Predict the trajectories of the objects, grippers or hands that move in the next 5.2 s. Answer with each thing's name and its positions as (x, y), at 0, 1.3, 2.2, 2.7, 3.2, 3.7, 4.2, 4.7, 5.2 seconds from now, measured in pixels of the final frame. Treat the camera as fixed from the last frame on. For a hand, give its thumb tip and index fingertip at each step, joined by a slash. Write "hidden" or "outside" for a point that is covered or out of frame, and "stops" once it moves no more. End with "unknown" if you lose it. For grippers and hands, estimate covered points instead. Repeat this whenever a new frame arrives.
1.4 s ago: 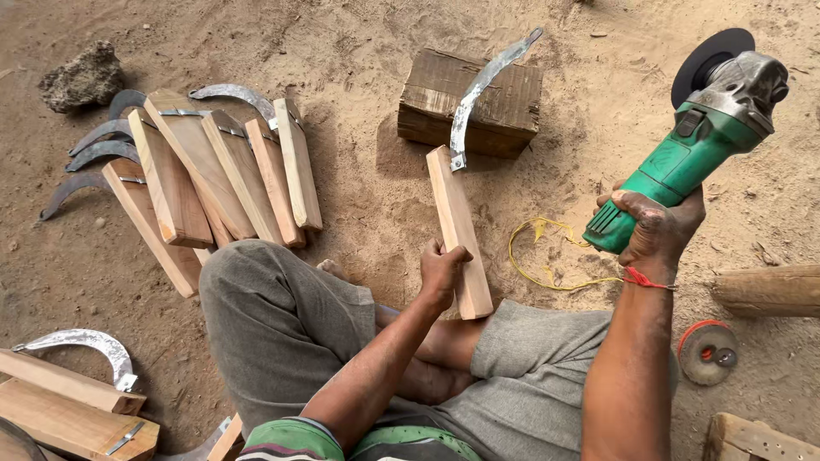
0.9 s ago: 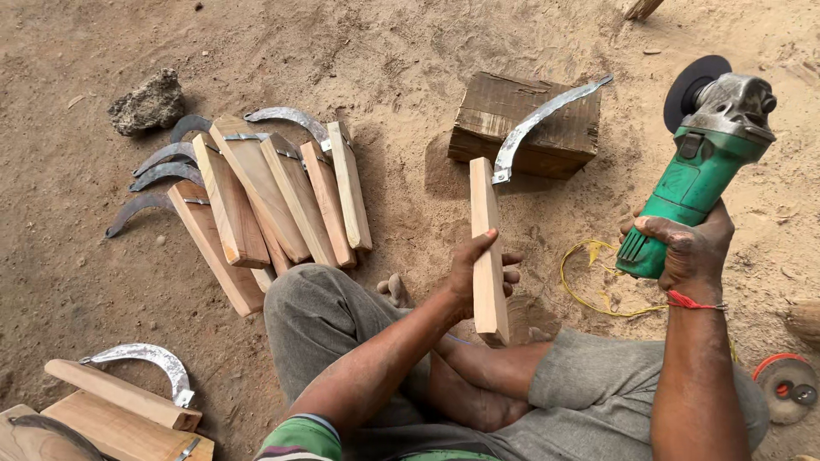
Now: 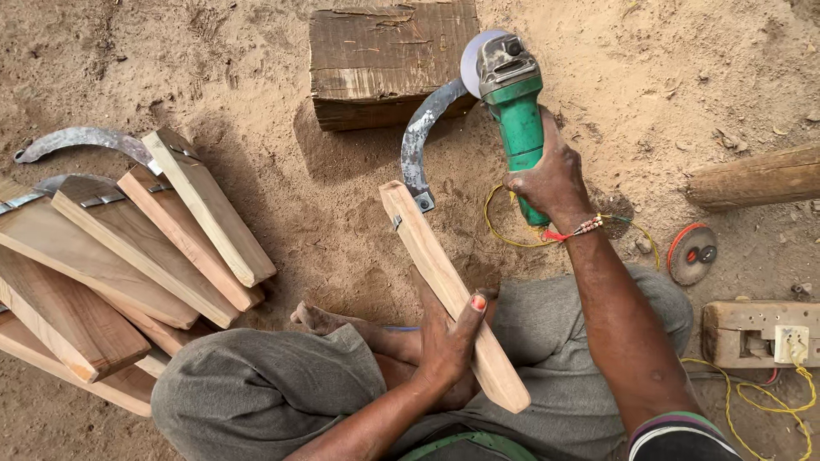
green angle grinder: (515, 109) (468, 142) (459, 157) (461, 157) (476, 137) (479, 138) (466, 127) (493, 92) (500, 85)
curved blade cutter with wooden base: (441, 274) (425, 264) (405, 252) (407, 254) (421, 264) (428, 268) (414, 264) (422, 249) (424, 244)
left hand: (479, 303)/(428, 267) (447, 284)/(413, 242) (424, 276)/(415, 257) (427, 276)/(423, 272) (445, 286)/(415, 250) (468, 305)/(407, 252) (451, 304)/(393, 250) (458, 291)/(397, 240) (459, 286)/(399, 236)
right hand: (511, 171)/(537, 101) (483, 198)/(492, 139) (484, 215)/(486, 159) (483, 214)/(487, 163) (481, 205)/(492, 151) (485, 195)/(503, 144) (484, 190)/(499, 134) (509, 166)/(525, 109) (511, 154)/(532, 93)

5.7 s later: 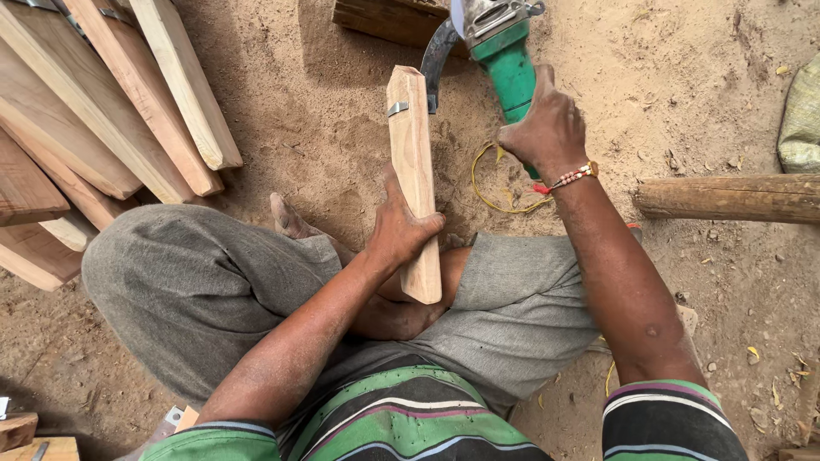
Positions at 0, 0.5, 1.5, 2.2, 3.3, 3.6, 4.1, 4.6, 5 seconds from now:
green angle grinder: (505, 61) (548, 43) (520, 47) (551, 34) (511, 38) (494, 50) (487, 60) (482, 66) (499, 48)
curved blade cutter with wooden base: (414, 173) (418, 171) (443, 182) (437, 168) (412, 146) (403, 160) (413, 172) (432, 185) (436, 186)
left hand: (438, 221)/(389, 158) (444, 219)/(392, 158) (475, 192)/(424, 153) (469, 183)/(419, 162) (441, 169)/(404, 146) (428, 180)/(402, 156) (436, 181)/(413, 165) (454, 185)/(432, 182) (459, 186)/(442, 188)
right hand: (513, 128)/(535, 77) (526, 116)/(560, 69) (506, 115)/(536, 69) (518, 103)/(560, 47) (499, 110)/(524, 68) (487, 127)/(510, 81) (480, 130)/(502, 82) (478, 123)/(504, 79) (480, 117)/(509, 80)

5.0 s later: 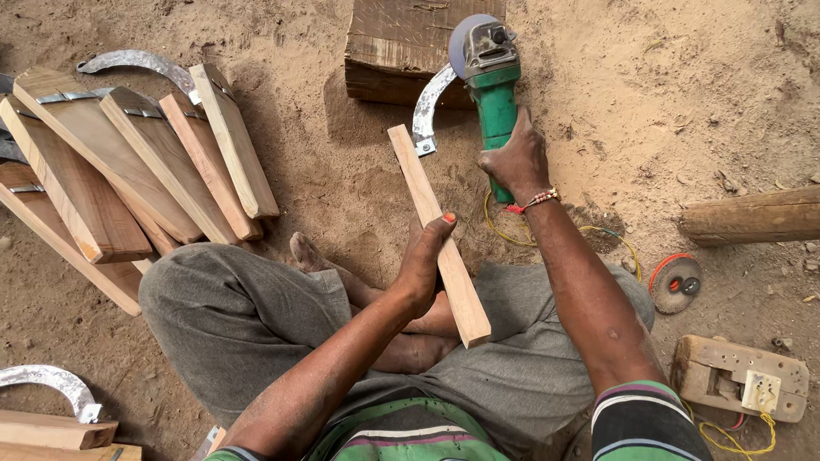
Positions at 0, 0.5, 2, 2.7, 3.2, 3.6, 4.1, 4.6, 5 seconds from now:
green angle grinder: (495, 96) (491, 112) (477, 128) (475, 126) (496, 111) (504, 101) (466, 130) (580, 83) (482, 107)
curved blade cutter with wooden base: (432, 220) (440, 225) (408, 223) (403, 219) (420, 227) (424, 227) (414, 229) (308, 146) (259, 23)
left hand: (448, 218)/(443, 223) (451, 217)/(450, 225) (422, 232)/(413, 219) (415, 226)/(414, 235) (433, 224)/(432, 230) (435, 227)/(434, 234) (428, 228)/(429, 239) (210, 133)/(289, 92) outside
right hand: (486, 158)/(510, 122) (489, 162)/(518, 118) (490, 182)/(500, 131) (484, 183)/(494, 139) (484, 171)/(508, 138) (489, 163)/(513, 131) (478, 178)/(497, 143) (545, 134)/(556, 107) (474, 160)/(479, 125)

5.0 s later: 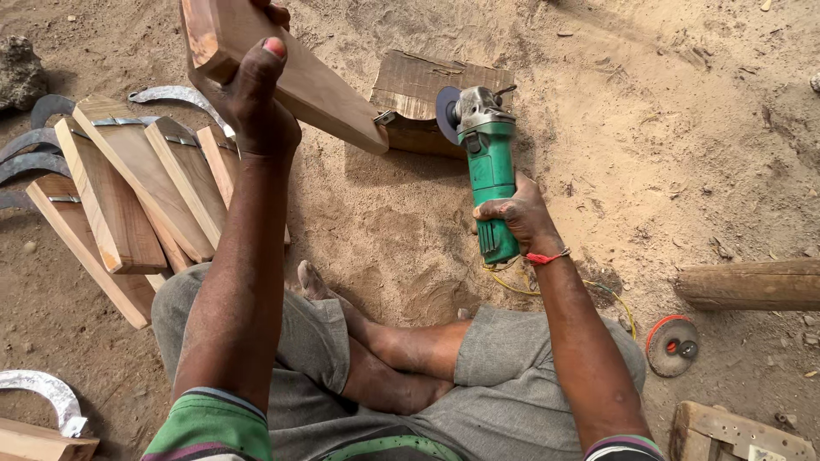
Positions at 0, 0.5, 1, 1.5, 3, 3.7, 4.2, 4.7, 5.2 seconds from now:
green angle grinder: (488, 163) (477, 161) (542, 160) (506, 150) (516, 138) (512, 136) (513, 150) (483, 146) (477, 148)
curved blade cutter with wooden base: (301, 79) (343, 37) (347, 116) (348, 150) (400, 181) (406, 196) stops
left hand: (276, 49)/(250, 7) (351, 30)/outside unknown
right hand: (478, 209)/(485, 178) (472, 208)/(476, 179) (524, 207)/(546, 182) (495, 199)/(518, 169) (516, 187)/(538, 144) (525, 186)/(540, 144) (587, 253)/(643, 182) outside outside/(759, 321)

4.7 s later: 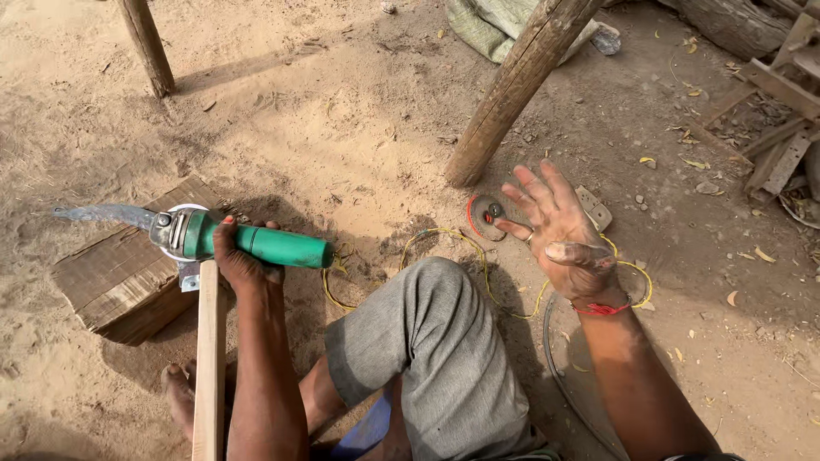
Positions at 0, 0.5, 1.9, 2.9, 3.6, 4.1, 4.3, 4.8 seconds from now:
right hand: (551, 250)/(540, 161) (583, 230)/(470, 183) (444, 306)/(447, 244) (445, 305)/(442, 247) (448, 301)/(430, 262) (448, 304)/(430, 261) (445, 305)/(431, 257) (460, 314)/(463, 337)

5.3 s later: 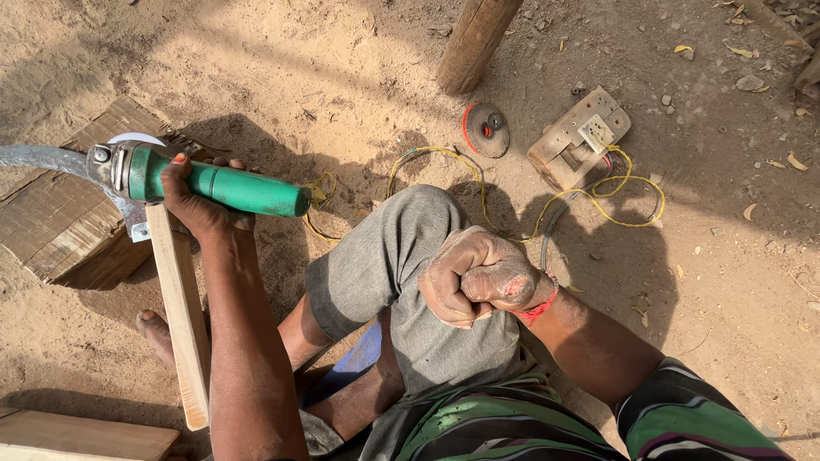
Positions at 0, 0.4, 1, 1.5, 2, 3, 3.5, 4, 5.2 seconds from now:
green angle grinder: (188, 179) (192, 178) (191, 179) (202, 176) (212, 173) (223, 155) (195, 140) (165, 152) (206, 154)
curved blade cutter with wooden base: (178, 298) (178, 298) (178, 298) (178, 298) (178, 298) (178, 298) (178, 298) (165, 290) outside
left hand: (180, 161)/(193, 158) (180, 161)/(186, 158) (184, 163)/(192, 158) (193, 157)/(204, 152) (205, 156)/(214, 152) (210, 134)/(226, 127) (177, 121)/(205, 120) (168, 270)/(178, 260) outside/(0, 333)
right hand: (469, 287)/(474, 313) outside (437, 375)/(464, 372) (416, 216)/(427, 235) (421, 235)/(435, 257) (298, 203)/(257, 140) (267, 175)/(236, 127) (226, 182)/(189, 141) (239, 198)/(220, 169)

